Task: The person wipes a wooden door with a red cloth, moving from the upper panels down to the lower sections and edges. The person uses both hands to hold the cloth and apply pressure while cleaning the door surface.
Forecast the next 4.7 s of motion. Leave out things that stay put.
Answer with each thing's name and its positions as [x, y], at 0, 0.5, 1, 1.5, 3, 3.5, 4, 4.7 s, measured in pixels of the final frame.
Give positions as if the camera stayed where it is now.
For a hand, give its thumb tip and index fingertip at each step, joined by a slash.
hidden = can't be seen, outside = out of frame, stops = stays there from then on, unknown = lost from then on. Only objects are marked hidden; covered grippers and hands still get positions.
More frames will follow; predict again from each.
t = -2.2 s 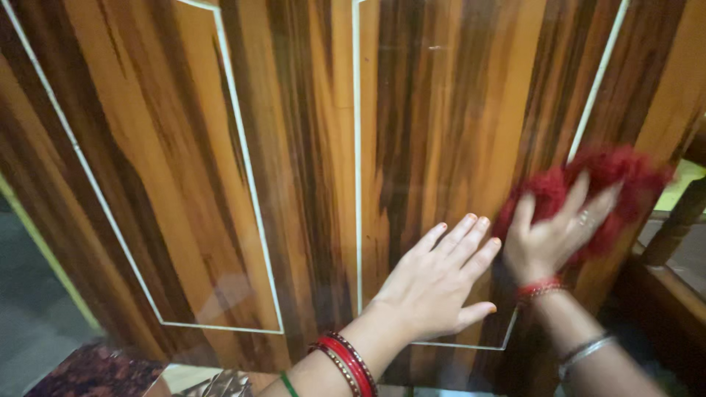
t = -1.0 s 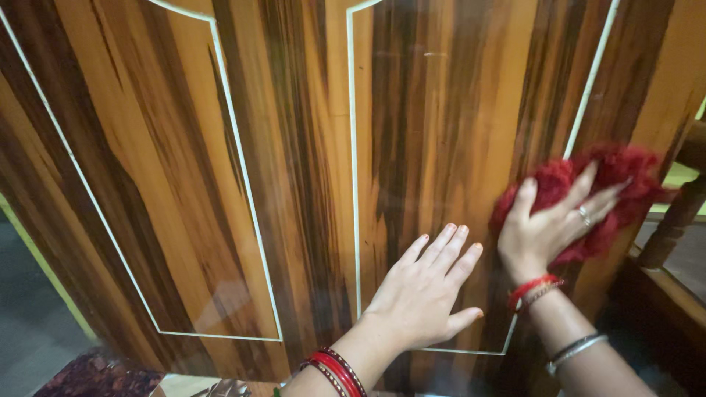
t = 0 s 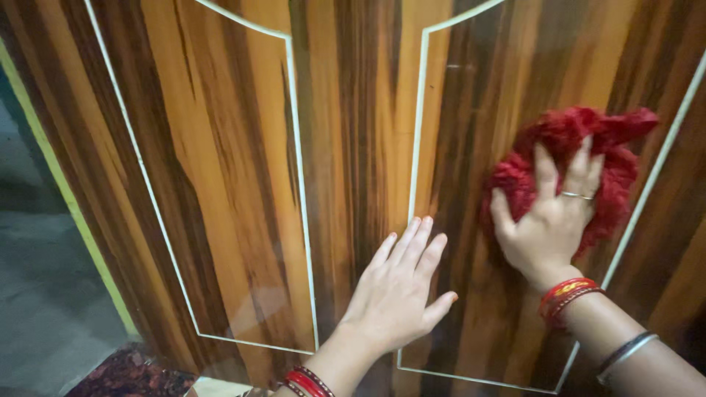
red cloth: [568, 176] [419, 224] [472, 166] [542, 135] outside outside outside hidden
wooden door: [381, 182] [381, 182] [381, 182] [381, 182] [381, 182] [504, 16] outside hidden
left hand: [453, 296]/[437, 233] [352, 299]/[346, 230] [383, 258]/[376, 190] [405, 253]/[396, 188] outside outside outside unknown
right hand: [496, 190]/[539, 150] [396, 276]/[376, 228] [449, 225]/[417, 171] [496, 192]/[495, 126] outside outside outside unknown

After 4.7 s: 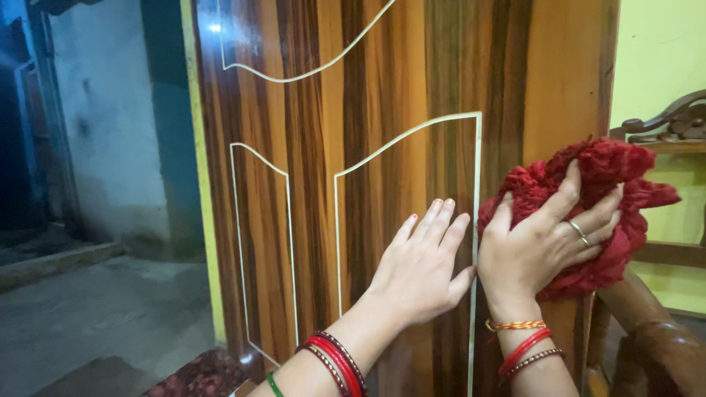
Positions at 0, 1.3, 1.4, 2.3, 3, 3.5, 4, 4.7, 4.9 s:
red cloth: [579, 215] [567, 199] [568, 210] hidden hidden hidden hidden hidden hidden
wooden door: [381, 193] [354, 174] [339, 175] [118, 207] outside outside outside outside outside
left hand: [472, 272]/[460, 213] [547, 393]/[455, 223] outside/[436, 221] outside unknown
right hand: [505, 196]/[576, 170] [603, 151]/[604, 110] [606, 169]/[592, 131] unknown

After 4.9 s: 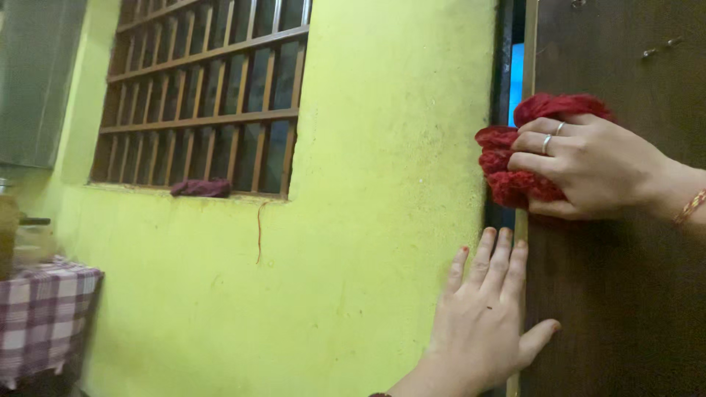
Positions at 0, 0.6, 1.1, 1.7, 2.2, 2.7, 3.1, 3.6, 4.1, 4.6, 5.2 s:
red cloth: [538, 152] [606, 178] [594, 194] [595, 104] [605, 127] [568, 93] [555, 117] [581, 145] [582, 134] [626, 73] [559, 157]
wooden door: [612, 215] [677, 186] [683, 154] [615, 111] stops
left hand: [554, 324]/[515, 242] [576, 305]/[539, 226] [549, 299]/[522, 226] [571, 194]/[533, 137] [592, 215]/[554, 153] [588, 226]/[542, 172] [569, 241]/[530, 189] [576, 231]/[534, 186] [579, 239]/[537, 186] [579, 238]/[538, 187] [569, 297]/[534, 243]
right hand: [525, 200]/[518, 158] [585, 235]/[572, 183] [578, 236]/[553, 197] [573, 134]/[544, 101] [569, 167]/[555, 125] [530, 106]/[522, 77] [516, 141]/[510, 113] [553, 166]/[545, 142] [589, 114]/[573, 112] [648, 41]/[622, 36] [537, 172]/[523, 145]

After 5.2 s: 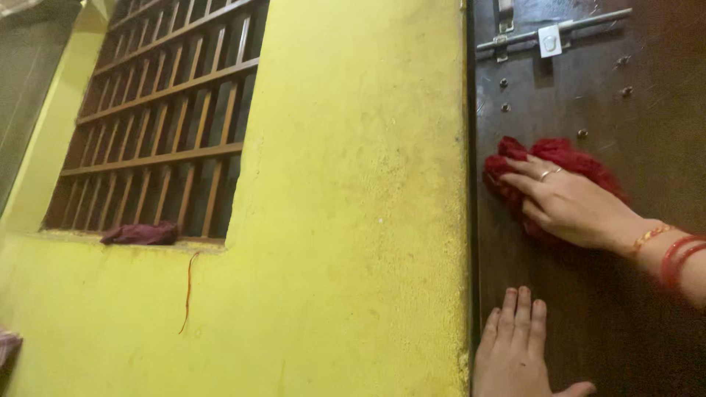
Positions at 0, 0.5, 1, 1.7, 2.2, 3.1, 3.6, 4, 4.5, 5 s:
red cloth: [552, 185] [563, 263] [549, 269] [569, 252] outside [649, 326] [675, 369] [658, 386] outside outside
left hand: [590, 383]/[531, 301] outside/[530, 319] outside/[518, 318] outside/[563, 354] outside/[561, 371] outside/[572, 386] outside/[551, 370] outside/[548, 360] outside/[649, 254] outside/[649, 255]
right hand: [525, 205]/[504, 171] [544, 295]/[510, 260] [514, 306]/[501, 265] [533, 286]/[523, 248] outside [646, 389]/[601, 330] outside/[616, 345] outside/[597, 374] outside/[690, 206] outside

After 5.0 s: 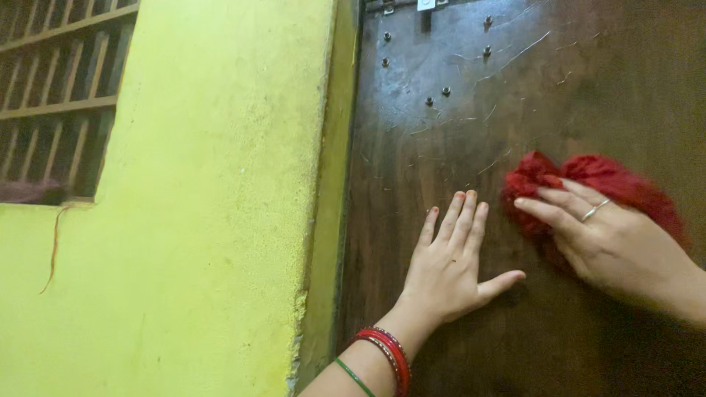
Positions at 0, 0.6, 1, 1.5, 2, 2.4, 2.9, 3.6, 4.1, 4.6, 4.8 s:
red cloth: [590, 207] [565, 126] [553, 76] [571, 23] [644, 84] [636, 106] outside outside outside outside outside
left hand: [519, 277]/[476, 201] [524, 247]/[480, 178] [545, 181]/[498, 107] [548, 188]/[508, 119] [560, 179]/[508, 124] [619, 159]/[550, 107] outside/[637, 71] outside/[667, 62] outside/[671, 91] outside/[643, 96] [695, 189]/[630, 124]
right hand: [555, 239]/[526, 195] [523, 159]/[512, 108] [504, 99]/[504, 58] [536, 33]/[530, 9] [607, 97]/[600, 60] [597, 129]/[574, 82] outside [698, 124]/outside outside [644, 200]/[648, 146] [685, 200]/[688, 142]

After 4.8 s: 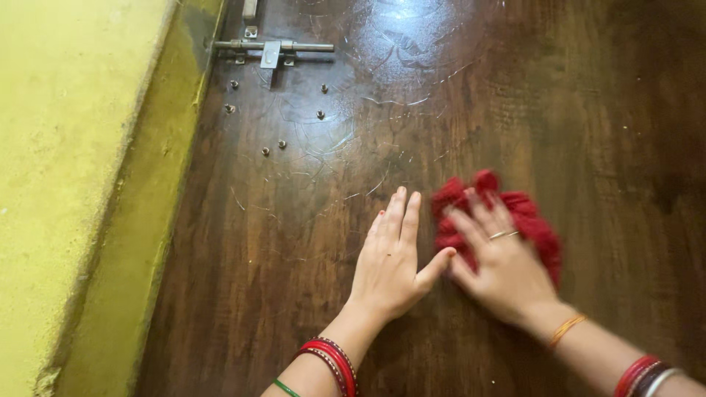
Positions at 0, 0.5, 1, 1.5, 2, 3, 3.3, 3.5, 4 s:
red cloth: [496, 232] [677, 290] [535, 256] [539, 274] [552, 233] [645, 164] outside outside [613, 106]
left hand: [450, 253]/[410, 194] [469, 280]/[438, 220] [546, 332]/[536, 246] [528, 325]/[524, 247] [468, 276]/[439, 205] [526, 246]/[487, 167] [629, 256]/[581, 174] [632, 260]/[578, 175] [638, 249]/[587, 169]
right hand: [452, 260]/[453, 212] [627, 256]/[677, 240] [491, 270]/[531, 208] [580, 248]/[578, 232] [539, 240]/[542, 199] [623, 174]/[648, 137] outside [664, 176]/[704, 158] [599, 117]/[610, 83]

